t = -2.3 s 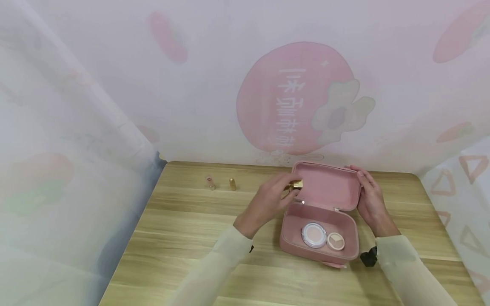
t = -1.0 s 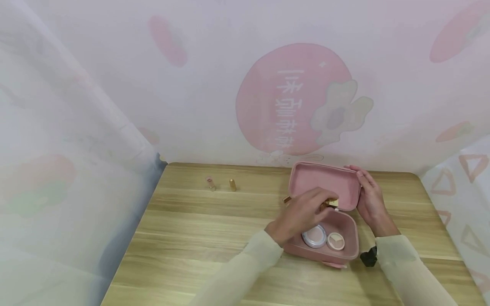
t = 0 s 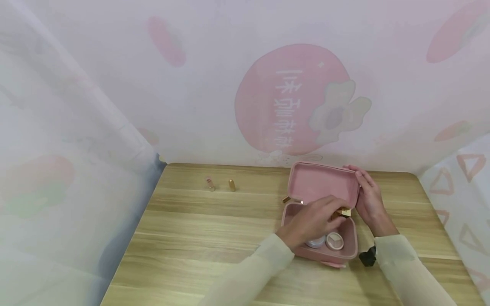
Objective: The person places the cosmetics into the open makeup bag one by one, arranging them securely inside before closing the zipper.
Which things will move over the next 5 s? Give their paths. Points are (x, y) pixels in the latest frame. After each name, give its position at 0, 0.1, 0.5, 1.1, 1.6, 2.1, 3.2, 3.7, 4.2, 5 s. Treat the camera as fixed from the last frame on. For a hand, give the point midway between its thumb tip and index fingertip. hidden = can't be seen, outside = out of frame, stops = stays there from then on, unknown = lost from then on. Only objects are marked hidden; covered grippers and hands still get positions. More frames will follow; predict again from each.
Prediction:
black bottle with gold cap: (343, 212) (345, 215) (343, 220) (339, 223) (336, 226) (335, 226) stops
left hand: (337, 212) (338, 214) (335, 219) (331, 223) (329, 224) (327, 223) (321, 217) (305, 210) (286, 203) (263, 197)

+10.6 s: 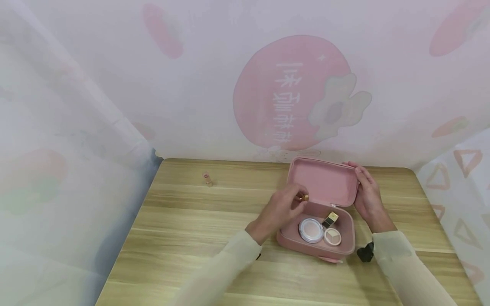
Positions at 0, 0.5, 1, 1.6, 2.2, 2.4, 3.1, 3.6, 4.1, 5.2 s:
gold lipstick tube: (302, 198) (306, 202) (307, 208) hidden hidden hidden hidden (301, 211) stops
left hand: (296, 199) (299, 203) (301, 209) (300, 209) (297, 210) (297, 209) (295, 208) (292, 205) (279, 202) (230, 188)

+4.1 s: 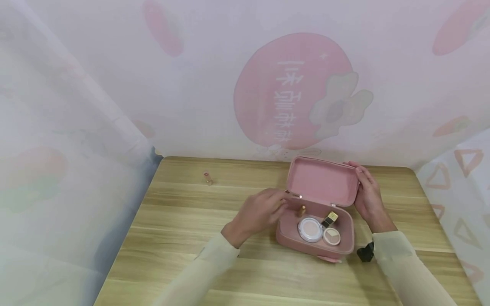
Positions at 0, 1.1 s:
left hand: (279, 201) (230, 187)

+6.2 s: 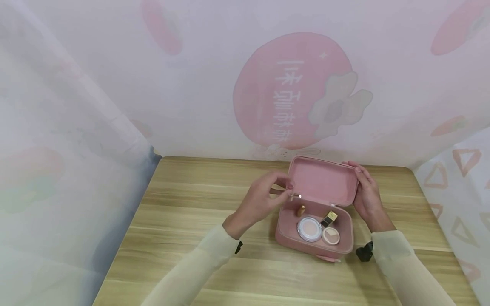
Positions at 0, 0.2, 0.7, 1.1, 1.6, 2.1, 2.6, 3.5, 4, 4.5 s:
pink lip gloss tube: (290, 190) (295, 192) (301, 203) (302, 208) (303, 211) hidden hidden hidden (302, 210) (302, 210)
pink makeup bag: (318, 207) (318, 207) (318, 207) (318, 207) (318, 207) (318, 207) (318, 207) (319, 208) (323, 207) (329, 206)
left hand: (282, 186) (286, 191) (294, 204) (295, 207) (296, 209) (294, 210) (291, 211) (294, 206) (287, 203) (284, 202)
right hand: (342, 165) (342, 165) (342, 165) (342, 165) (342, 165) (342, 166) (343, 166) (346, 169) (355, 172) (366, 176)

